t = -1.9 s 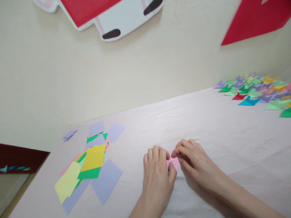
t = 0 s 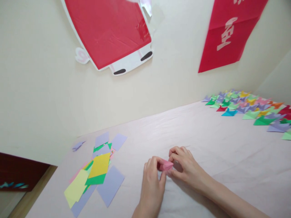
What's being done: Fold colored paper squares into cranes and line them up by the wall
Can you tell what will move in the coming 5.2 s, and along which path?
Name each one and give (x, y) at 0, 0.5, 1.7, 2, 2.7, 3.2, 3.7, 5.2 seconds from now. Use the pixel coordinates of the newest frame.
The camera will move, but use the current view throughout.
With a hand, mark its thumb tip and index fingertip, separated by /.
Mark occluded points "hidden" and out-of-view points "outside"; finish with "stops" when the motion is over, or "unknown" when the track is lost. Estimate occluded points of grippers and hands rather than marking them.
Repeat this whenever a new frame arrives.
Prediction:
pink folded origami paper: (167, 166) (166, 169) (166, 166) (166, 166) (167, 166) (167, 166) (167, 165) (164, 171)
left hand: (162, 170)/(165, 166) (161, 171)/(170, 164) (166, 185)/(171, 176) (168, 186)/(171, 174) (167, 185)/(172, 174) (168, 184)/(172, 174) (167, 182)/(172, 174) (164, 178)/(166, 167)
right hand: (170, 167)/(171, 166) (170, 165)/(170, 170) (171, 163)/(173, 168) (171, 163)/(172, 167) (171, 162)/(172, 166) (172, 161)/(171, 165) (174, 165)/(170, 165) (169, 168)/(165, 173)

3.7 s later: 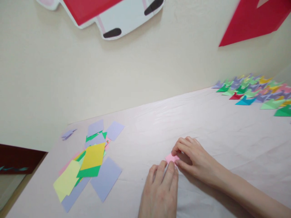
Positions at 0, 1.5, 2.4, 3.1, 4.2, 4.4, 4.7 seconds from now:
pink folded origami paper: (171, 159) (167, 165) (166, 161) stops
left hand: (173, 179)/(177, 168) (167, 172)/(170, 161) (164, 163)/(166, 169) (161, 162)/(164, 164) (161, 160)/(163, 164) (160, 161)/(163, 162) (160, 161)/(165, 161)
right hand: (180, 159)/(175, 159) (173, 162)/(169, 167) (171, 159)/(172, 164) (171, 157)/(173, 162) (173, 157)/(170, 161) (174, 157)/(170, 161) (171, 160)/(169, 161)

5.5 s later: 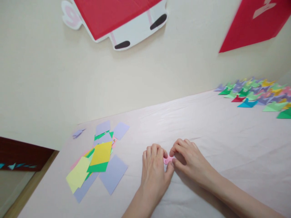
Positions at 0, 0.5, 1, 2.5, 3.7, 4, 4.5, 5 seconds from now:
pink folded origami paper: (168, 160) (167, 160) (168, 153) (175, 153) (172, 152) stops
left hand: (167, 161)/(168, 160) (159, 166)/(168, 157) (165, 149)/(167, 155) (173, 151)/(173, 155) (166, 149)/(170, 149) (165, 150)/(169, 150) (165, 158)/(174, 155) (170, 155)/(172, 155)
right hand: (176, 158)/(171, 158) (180, 158)/(172, 158) (172, 152)/(173, 158) (175, 150)/(177, 154) (179, 149)/(172, 150) (180, 152)/(176, 156) (175, 150)/(173, 155) (175, 148)/(175, 154)

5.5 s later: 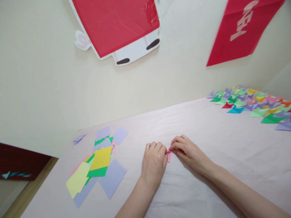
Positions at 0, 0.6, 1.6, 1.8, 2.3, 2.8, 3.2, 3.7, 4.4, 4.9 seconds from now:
pink folded origami paper: (169, 155) (167, 154) (165, 155) (166, 155) (166, 155) (163, 155) (164, 155) (164, 155) (161, 146) (162, 147)
left hand: (166, 152)/(166, 155) (165, 151)/(165, 152) (163, 148)/(165, 151) (163, 148)/(165, 151) (162, 149)/(164, 151) (159, 146)/(163, 148) (161, 147)/(163, 149) (160, 145)/(162, 148) (165, 147)/(162, 138) (170, 146)/(170, 148)
right hand: (173, 149)/(170, 153) (168, 148)/(169, 151) (166, 149)/(166, 149) (168, 148)/(167, 151) (166, 149)/(167, 151) (163, 148)/(166, 150) (161, 147)/(165, 150) (162, 148)/(166, 151) (165, 143)/(165, 145) (166, 145)/(163, 147)

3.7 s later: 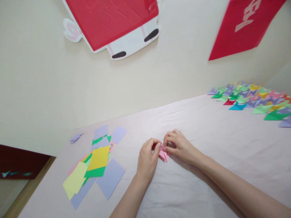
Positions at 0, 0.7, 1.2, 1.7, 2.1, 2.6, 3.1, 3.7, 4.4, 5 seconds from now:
pink folded origami paper: (163, 154) (161, 145) (161, 147) (161, 147) (165, 146) (163, 147) (163, 148) (160, 149) (162, 150) (162, 151)
left hand: (160, 144)/(162, 147) (164, 146)/(162, 137) (170, 146)/(170, 147) (171, 148)/(169, 148) (169, 144)/(170, 148) (165, 141)/(167, 149) (160, 146)/(160, 144) (176, 166)/(167, 150) (176, 171)/(164, 152) (184, 168)/(165, 145)
right hand: (162, 147)/(165, 150) (164, 142)/(165, 144) (166, 144)/(163, 146) (165, 144)/(163, 147) (166, 141)/(165, 143) (167, 138)/(170, 145) (168, 139)/(170, 144) (166, 141)/(166, 135) (165, 142)/(161, 132) (169, 139)/(163, 130)

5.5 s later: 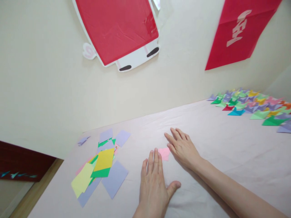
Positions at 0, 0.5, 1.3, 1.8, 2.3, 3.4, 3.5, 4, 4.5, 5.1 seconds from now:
pink folded origami paper: (164, 154) (165, 154) (167, 165) (166, 162) (168, 161) (169, 162) (169, 161) (169, 161) (166, 160) (166, 161)
left hand: (180, 180)/(160, 153) (167, 170)/(160, 151) (160, 166)/(172, 159) (161, 168)/(170, 166) (168, 160)/(169, 162) (166, 158)/(169, 161) (165, 158)/(168, 161) (167, 158)/(169, 160) (164, 153)/(167, 158) (162, 154)/(165, 158)
right hand: (170, 142)/(165, 134) (170, 147)/(165, 150) (172, 157)/(169, 158) (170, 162)/(170, 167) (172, 157)/(172, 160) (171, 156)/(171, 160) (171, 156)/(171, 160) (170, 157)/(171, 159) (169, 156)/(168, 157) (168, 155)/(168, 157)

